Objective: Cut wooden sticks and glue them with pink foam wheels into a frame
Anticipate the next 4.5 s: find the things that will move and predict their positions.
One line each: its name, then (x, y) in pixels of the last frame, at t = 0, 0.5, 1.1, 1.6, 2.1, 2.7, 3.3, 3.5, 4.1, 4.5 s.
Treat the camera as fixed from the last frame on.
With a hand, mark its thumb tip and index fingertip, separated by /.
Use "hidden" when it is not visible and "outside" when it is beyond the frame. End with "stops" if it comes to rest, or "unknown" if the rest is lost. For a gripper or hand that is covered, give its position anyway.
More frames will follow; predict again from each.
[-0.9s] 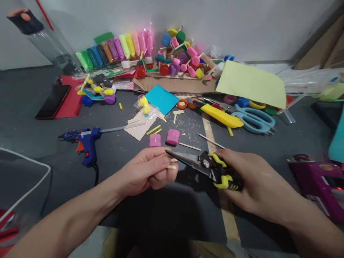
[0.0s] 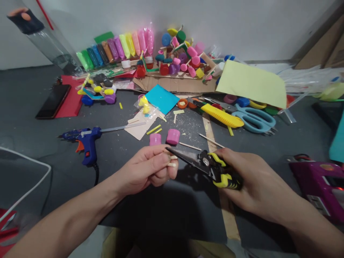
black and yellow snips: (210, 166) (210, 167) (215, 160) (213, 157) (211, 156) (211, 154) (210, 154) (211, 155) (205, 164) (210, 157)
bunch of short wooden sticks: (171, 161) (171, 161) (172, 160) (162, 156) (158, 152) (154, 148) (155, 145) (156, 146) (157, 149) (159, 147)
left hand: (171, 154)/(171, 172) (174, 157)/(173, 171) (173, 153)/(172, 171) (176, 146)/(178, 159) (166, 135)/(174, 147) (164, 132)/(162, 159) (168, 135)/(166, 148) (170, 139)/(164, 141) (176, 150)/(162, 151) (171, 143)/(167, 146)
right hand: (216, 175)/(214, 170) (214, 177)/(212, 169) (215, 170)/(214, 163) (216, 168)/(213, 158) (216, 168)/(211, 157) (213, 167)/(209, 155) (214, 167)/(210, 155) (213, 167)/(209, 157) (212, 171)/(209, 163) (209, 169)/(207, 160)

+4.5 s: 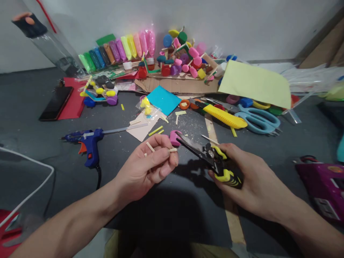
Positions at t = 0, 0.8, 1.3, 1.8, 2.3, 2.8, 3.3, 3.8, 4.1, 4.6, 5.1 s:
black and yellow snips: (213, 159) (206, 163) (201, 163) (209, 160) (207, 163) (210, 166) (214, 163) (209, 167) (218, 161) (211, 158) (205, 160)
bunch of short wooden sticks: (162, 150) (156, 152) (159, 154) (166, 150) (165, 153) (166, 155) (167, 155) (165, 155) (168, 153) (155, 153) (158, 149)
left hand: (174, 145)/(169, 148) (157, 134)/(175, 134) (162, 137)/(178, 138) (172, 145)/(169, 152) (176, 153)/(164, 152) (178, 157)/(166, 154) (178, 156)/(168, 156) (178, 156)/(166, 155) (176, 152)/(169, 156) (161, 137)/(163, 143) (160, 144)/(163, 134)
right hand: (213, 171)/(210, 162) (213, 171)/(210, 157) (214, 171)/(209, 156) (219, 168)/(216, 156) (211, 173)/(209, 159) (213, 178)/(210, 164) (211, 172)/(210, 164) (212, 177)/(210, 167) (216, 172)/(216, 167) (213, 170)/(210, 159) (209, 172)/(205, 160)

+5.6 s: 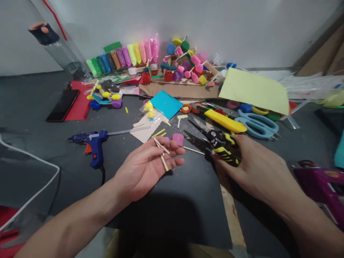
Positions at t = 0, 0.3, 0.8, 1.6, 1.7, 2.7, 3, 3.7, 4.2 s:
black and yellow snips: (216, 143) (220, 144) (225, 147) stops
bunch of short wooden sticks: (162, 151) (162, 152) (167, 159) (168, 154) (169, 155) (178, 172) (179, 173) (181, 179) (183, 173)
left hand: (168, 149)/(169, 141) (160, 135)/(173, 138) (162, 139)/(177, 143) (179, 152)/(183, 157) (182, 153)/(186, 158) (192, 168)/(200, 182) (193, 172)/(197, 184) (191, 176)/(201, 189) (191, 172)/(189, 181)
right hand: (214, 152)/(227, 146) (214, 153)/(232, 145) (166, 179)/(173, 173) (177, 162)/(181, 157) (178, 161)/(179, 152) (172, 189)/(167, 160) (174, 196)/(167, 156) (178, 199)/(164, 165) (176, 190)/(168, 161)

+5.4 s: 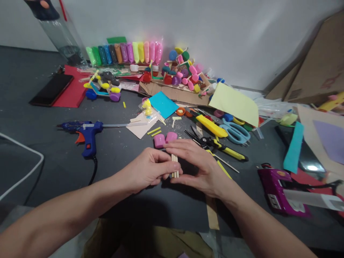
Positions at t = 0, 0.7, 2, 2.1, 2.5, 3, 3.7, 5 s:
bunch of short wooden sticks: (175, 166) (175, 164) (176, 167) (176, 168) (177, 167) (179, 173) (182, 170) (178, 166)
left hand: (186, 164)/(177, 177) (182, 161)/(177, 175) (184, 166)/(181, 176) (184, 168)/(179, 179) (184, 167)/(180, 178) (191, 174)/(182, 185) (188, 172)/(191, 184) (186, 167)/(182, 181)
right hand: (169, 183)/(164, 152) (169, 174)/(164, 152) (171, 178)/(165, 153) (171, 181)/(164, 153) (174, 187)/(167, 147) (173, 188)/(167, 159) (174, 179)/(171, 157) (172, 178)/(169, 147)

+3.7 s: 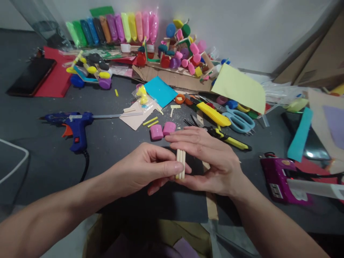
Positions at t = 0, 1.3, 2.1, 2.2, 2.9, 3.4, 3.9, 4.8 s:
bunch of short wooden sticks: (181, 164) (176, 159) (180, 166) (181, 169) (179, 161) (179, 158) (172, 152) (173, 152)
left hand: (187, 166)/(190, 179) (185, 160)/(181, 176) (191, 170)/(184, 184) (192, 170)/(182, 187) (180, 163)/(179, 174) (185, 166)/(187, 177) (181, 154)/(184, 162) (182, 155)/(184, 160)
right hand: (171, 174)/(168, 149) (170, 172)/(165, 138) (181, 178)/(162, 148) (182, 164)/(164, 157) (178, 157)/(179, 163) (177, 152)/(181, 163) (168, 171)/(166, 137) (168, 169)/(170, 127)

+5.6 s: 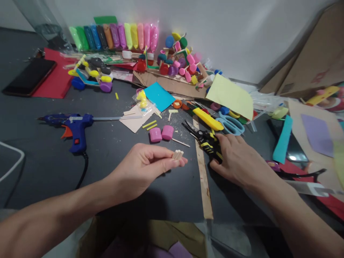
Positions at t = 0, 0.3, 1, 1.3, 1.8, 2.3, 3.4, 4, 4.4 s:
black and yellow snips: (210, 143) (214, 142) (206, 166) (207, 168) (215, 160) (209, 149) (195, 165) stops
bunch of short wooden sticks: (177, 156) (176, 161) (178, 171) (178, 172) (182, 168) (175, 144) (168, 160) stops
left hand: (183, 160)/(189, 164) (185, 165)/(189, 171) (185, 175)/(185, 188) (183, 178)/(182, 188) (185, 170)/(183, 183) (170, 145)/(180, 149) (178, 158)/(160, 169) (177, 154)/(164, 169) (179, 153)/(164, 168)
right hand: (211, 155)/(213, 138) (218, 157)/(210, 138) (212, 178)/(203, 160) (217, 178)/(208, 167) (212, 172)/(206, 155) (206, 160)/(203, 142) (197, 170)/(193, 160) (198, 169)/(195, 160) (201, 171)/(197, 162)

